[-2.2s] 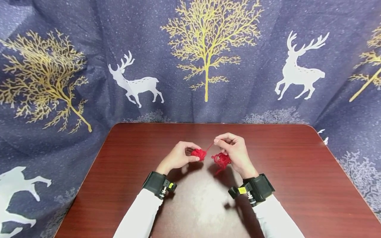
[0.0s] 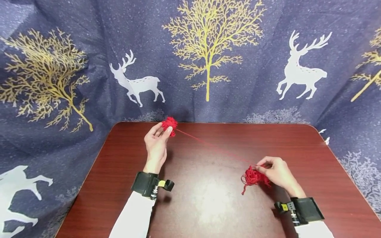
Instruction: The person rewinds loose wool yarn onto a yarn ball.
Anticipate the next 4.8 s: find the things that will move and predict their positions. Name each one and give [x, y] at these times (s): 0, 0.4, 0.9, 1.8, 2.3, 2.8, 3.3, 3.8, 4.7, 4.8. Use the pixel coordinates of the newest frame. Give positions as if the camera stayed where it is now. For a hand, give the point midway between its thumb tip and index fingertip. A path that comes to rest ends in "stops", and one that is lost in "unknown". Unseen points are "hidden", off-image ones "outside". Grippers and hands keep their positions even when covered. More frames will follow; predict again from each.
red yarn ball: [170, 125] [180, 127] [201, 136] [194, 133] [194, 133] [194, 134] [194, 135] [196, 136] [201, 141] [202, 143]
loose red yarn tangle: [253, 177] [251, 177] [260, 171] stops
left hand: [168, 126] [177, 128] [197, 136] [191, 132] [191, 132] [192, 131] [191, 131] [194, 134] [200, 140] [201, 142]
right hand: [256, 168] [249, 163] [204, 145] [201, 150] [202, 153] [201, 154] [199, 157] [201, 157] [206, 150] [208, 148]

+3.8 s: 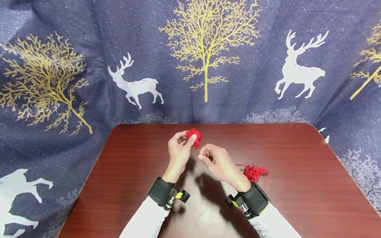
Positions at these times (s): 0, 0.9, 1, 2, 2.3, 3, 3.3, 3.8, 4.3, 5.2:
red yarn ball: [194, 137] [199, 142] [200, 143] [208, 157] [206, 155] [201, 144] [203, 147] [205, 149] [203, 148] [202, 150]
left hand: [192, 135] [198, 140] [199, 142] [207, 157] [204, 153] [199, 143] [203, 150] [205, 153] [204, 148] [208, 152]
right hand: [200, 158] [205, 150] [206, 148] [209, 141] [208, 142] [204, 155] [206, 154] [207, 154] [203, 157] [206, 158]

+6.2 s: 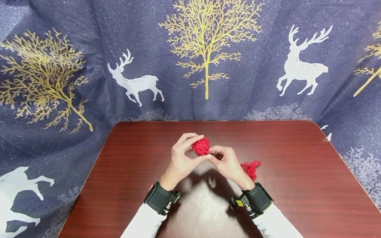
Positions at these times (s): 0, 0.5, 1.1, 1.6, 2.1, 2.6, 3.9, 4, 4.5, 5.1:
red yarn ball: [201, 147] [203, 149] [205, 150] [201, 146] [203, 154] [202, 150] [209, 165] [210, 165] [212, 162] [204, 147]
loose red yarn tangle: [250, 169] [250, 169] [250, 169] [250, 169] [250, 169] [250, 169] [239, 176] [240, 177] [238, 177] [241, 181]
left hand: [206, 149] [208, 151] [210, 152] [205, 147] [208, 155] [207, 153] [210, 167] [210, 168] [210, 165] [205, 150]
right hand: [205, 157] [208, 158] [207, 160] [206, 158] [212, 152] [209, 157] [212, 151] [212, 150] [212, 149] [207, 157]

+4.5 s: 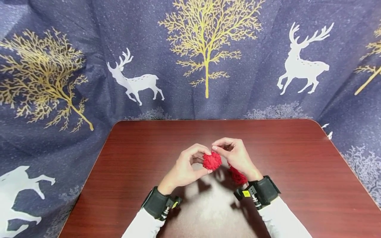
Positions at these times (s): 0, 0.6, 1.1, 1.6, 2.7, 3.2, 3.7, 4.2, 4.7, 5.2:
red yarn ball: [212, 161] [204, 147] [203, 146] [199, 143] [209, 161] [208, 153] [197, 138] [195, 139] [198, 144] [206, 155]
loose red yarn tangle: [238, 176] [241, 180] [241, 180] [241, 180] [227, 169] [225, 170] [217, 173] [211, 170] [214, 169] [221, 162]
left hand: [210, 164] [205, 149] [203, 146] [198, 141] [210, 161] [206, 153] [196, 139] [193, 139] [197, 144] [205, 155]
right hand: [212, 148] [207, 156] [209, 155] [206, 157] [216, 140] [211, 146] [204, 157] [202, 163] [204, 159] [211, 147]

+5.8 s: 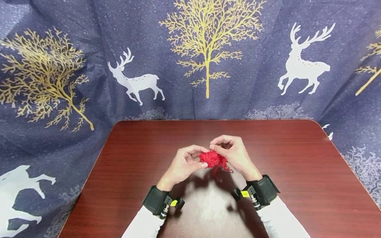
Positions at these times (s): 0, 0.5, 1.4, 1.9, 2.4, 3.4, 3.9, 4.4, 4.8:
red yarn ball: [209, 159] [205, 152] [199, 147] [202, 156] [207, 163] [204, 152] [197, 145] [198, 148] [204, 159]
loose red yarn tangle: [221, 162] [216, 171] [217, 169] [219, 166] [223, 161] [219, 173] [213, 179] [215, 177] [224, 166]
left hand: [207, 159] [204, 153] [198, 146] [202, 154] [205, 162] [201, 151] [197, 144] [198, 147] [205, 160]
right hand: [211, 146] [207, 154] [206, 159] [210, 152] [214, 144] [208, 158] [203, 164] [205, 160] [214, 147]

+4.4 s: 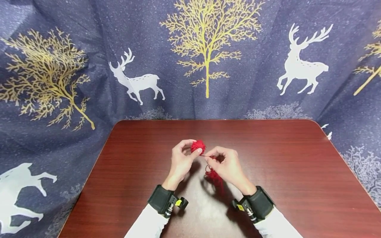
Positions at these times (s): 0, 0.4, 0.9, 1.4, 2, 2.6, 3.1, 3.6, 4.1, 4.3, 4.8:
red yarn ball: [198, 147] [204, 158] [208, 167] [197, 139] [197, 145] [208, 165] [203, 148] [192, 136] [183, 133] [184, 136] [200, 160]
loose red yarn tangle: [215, 175] [223, 165] [224, 161] [219, 171] [219, 173] [225, 160] [219, 166] [219, 173] [223, 169] [225, 168] [230, 164]
left hand: [198, 146] [205, 159] [206, 168] [197, 141] [199, 145] [207, 165] [202, 150] [190, 137] [181, 134] [182, 137] [200, 160]
right hand: [205, 159] [213, 145] [216, 141] [208, 154] [208, 155] [217, 141] [210, 147] [205, 154] [204, 165] [207, 166] [215, 151]

